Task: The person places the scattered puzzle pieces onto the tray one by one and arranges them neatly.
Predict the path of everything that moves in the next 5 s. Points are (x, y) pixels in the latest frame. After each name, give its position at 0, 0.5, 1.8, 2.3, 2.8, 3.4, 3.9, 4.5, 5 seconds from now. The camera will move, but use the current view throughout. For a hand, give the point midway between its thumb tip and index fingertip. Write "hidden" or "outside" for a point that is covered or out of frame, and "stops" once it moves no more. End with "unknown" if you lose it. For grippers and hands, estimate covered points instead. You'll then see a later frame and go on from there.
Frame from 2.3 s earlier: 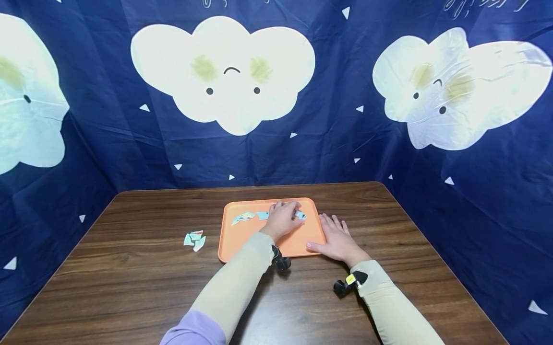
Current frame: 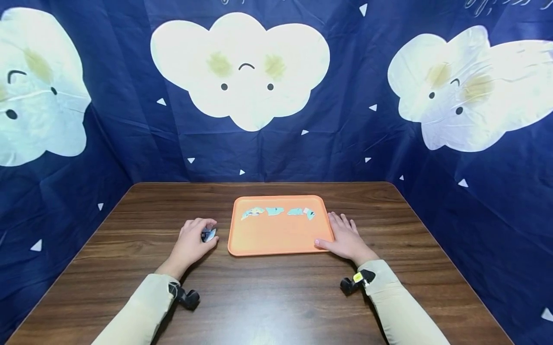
light blue puzzle piece: (211, 235) (210, 235) (215, 228) (234, 224) (252, 226) (259, 225) stops
left hand: (208, 232) (204, 233) (209, 227) (229, 222) (247, 223) (254, 220) (256, 218) (229, 218) (210, 222)

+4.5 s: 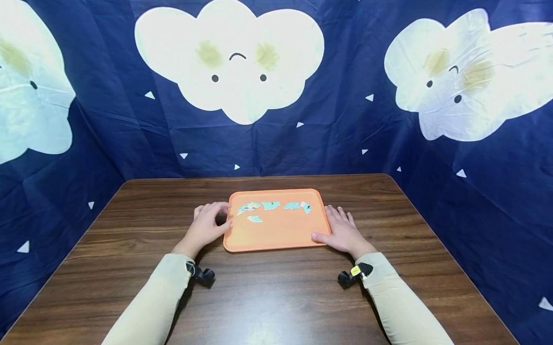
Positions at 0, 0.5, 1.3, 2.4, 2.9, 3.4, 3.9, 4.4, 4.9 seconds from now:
light blue puzzle piece with pink stripe: (202, 224) (202, 224) (201, 224) (221, 217) (236, 215) (248, 215) (258, 215) (266, 215) (268, 216)
left hand: (223, 215) (204, 219) (196, 219) (217, 212) (232, 209) (246, 208) (257, 209) (265, 211) (267, 212)

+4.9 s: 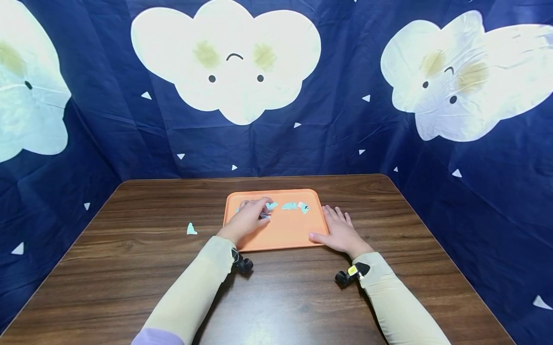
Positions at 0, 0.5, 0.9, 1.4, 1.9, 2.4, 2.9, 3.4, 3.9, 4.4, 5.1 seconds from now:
light blue triangular puzzle piece: (191, 230) (191, 230) (191, 230) (191, 230) (192, 229) (192, 230) (194, 229) (211, 221) (231, 215) (255, 212) (280, 211)
left hand: (265, 212) (263, 212) (242, 213) (203, 220) (187, 227) (184, 228) (187, 226) (204, 219) (226, 213) (251, 209) (277, 208)

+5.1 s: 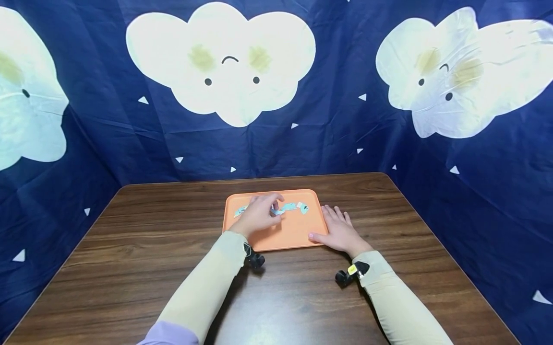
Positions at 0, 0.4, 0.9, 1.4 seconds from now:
light blue triangular puzzle piece: (279, 212) (287, 212) (293, 215) (292, 215)
left hand: (276, 209) (283, 210) stops

